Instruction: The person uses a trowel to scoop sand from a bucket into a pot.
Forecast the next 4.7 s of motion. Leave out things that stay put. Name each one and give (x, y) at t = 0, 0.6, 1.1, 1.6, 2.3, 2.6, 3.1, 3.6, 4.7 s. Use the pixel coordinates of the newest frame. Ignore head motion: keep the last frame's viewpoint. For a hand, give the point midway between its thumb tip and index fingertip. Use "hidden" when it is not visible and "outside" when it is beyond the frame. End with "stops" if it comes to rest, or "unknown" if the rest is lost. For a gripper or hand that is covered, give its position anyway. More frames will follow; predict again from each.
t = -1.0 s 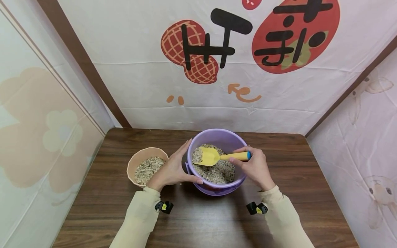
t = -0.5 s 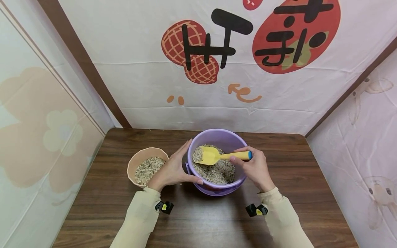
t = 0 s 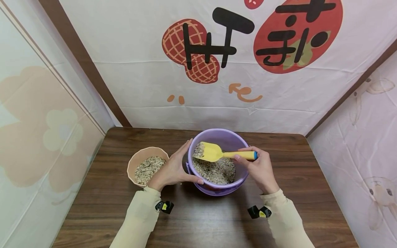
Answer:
yellow plastic trowel with blue tip: (225, 154) (231, 151) (239, 147) (244, 151) (244, 155) stops
right hand: (228, 153) (236, 150) (244, 147) (249, 151) (250, 155) stops

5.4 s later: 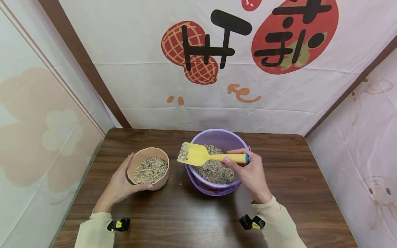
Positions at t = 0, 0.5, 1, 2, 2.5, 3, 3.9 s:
yellow plastic trowel with blue tip: (212, 157) (190, 163) (185, 162) (182, 163) (182, 162) (185, 160) (205, 153)
right hand: (217, 156) (192, 161) (184, 161) (179, 163) (179, 162) (182, 160) (208, 153)

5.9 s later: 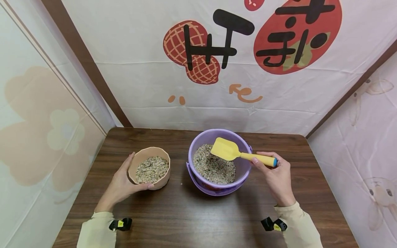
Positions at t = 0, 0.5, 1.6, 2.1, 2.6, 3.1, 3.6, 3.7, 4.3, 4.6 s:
yellow plastic trowel with blue tip: (243, 155) (243, 155) (243, 157) (243, 155) (238, 152) (234, 148) (229, 151) (228, 151) (225, 156) (224, 159)
left hand: (135, 166) (153, 159) (191, 159) unknown
right hand: (246, 156) (246, 156) (246, 156) (244, 153) (239, 149) (234, 145) (230, 147) (228, 148) (224, 153) (224, 154)

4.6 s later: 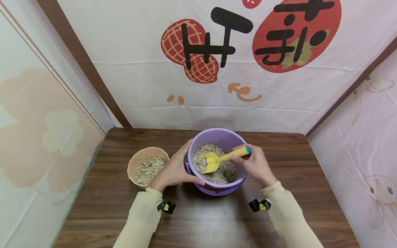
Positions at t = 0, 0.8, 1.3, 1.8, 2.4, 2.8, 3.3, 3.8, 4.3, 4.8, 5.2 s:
yellow plastic trowel with blue tip: (223, 158) (223, 161) (223, 161) (225, 159) (233, 154) (237, 152) (239, 148) (240, 149) (240, 151) stops
right hand: (223, 154) (223, 159) (225, 158) (229, 156) (238, 153) (242, 151) (246, 149) (246, 150) (246, 151) (246, 154) (245, 154)

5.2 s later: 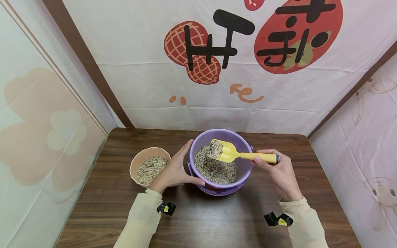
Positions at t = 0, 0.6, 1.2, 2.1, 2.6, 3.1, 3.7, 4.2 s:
yellow plastic trowel with blue tip: (242, 155) (242, 156) (241, 155) (233, 152) (201, 154) (179, 159) stops
left hand: (190, 159) (161, 155) (134, 164) (135, 167) stops
right hand: (247, 155) (247, 155) (246, 154) (238, 151) (206, 151) (180, 156) stops

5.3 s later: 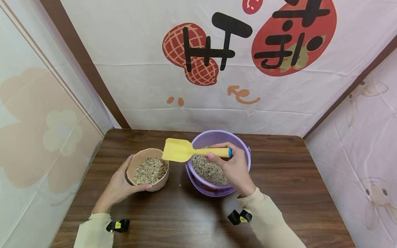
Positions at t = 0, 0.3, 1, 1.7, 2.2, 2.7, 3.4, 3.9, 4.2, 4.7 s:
yellow plastic trowel with blue tip: (197, 152) (205, 152) (232, 150) (268, 149) (284, 154) (284, 161) (278, 173) (277, 174) (275, 173) (273, 173)
right hand: (201, 151) (211, 151) (238, 151) (274, 152) (288, 158) (288, 165) (279, 175) (277, 176) (275, 175) (273, 176)

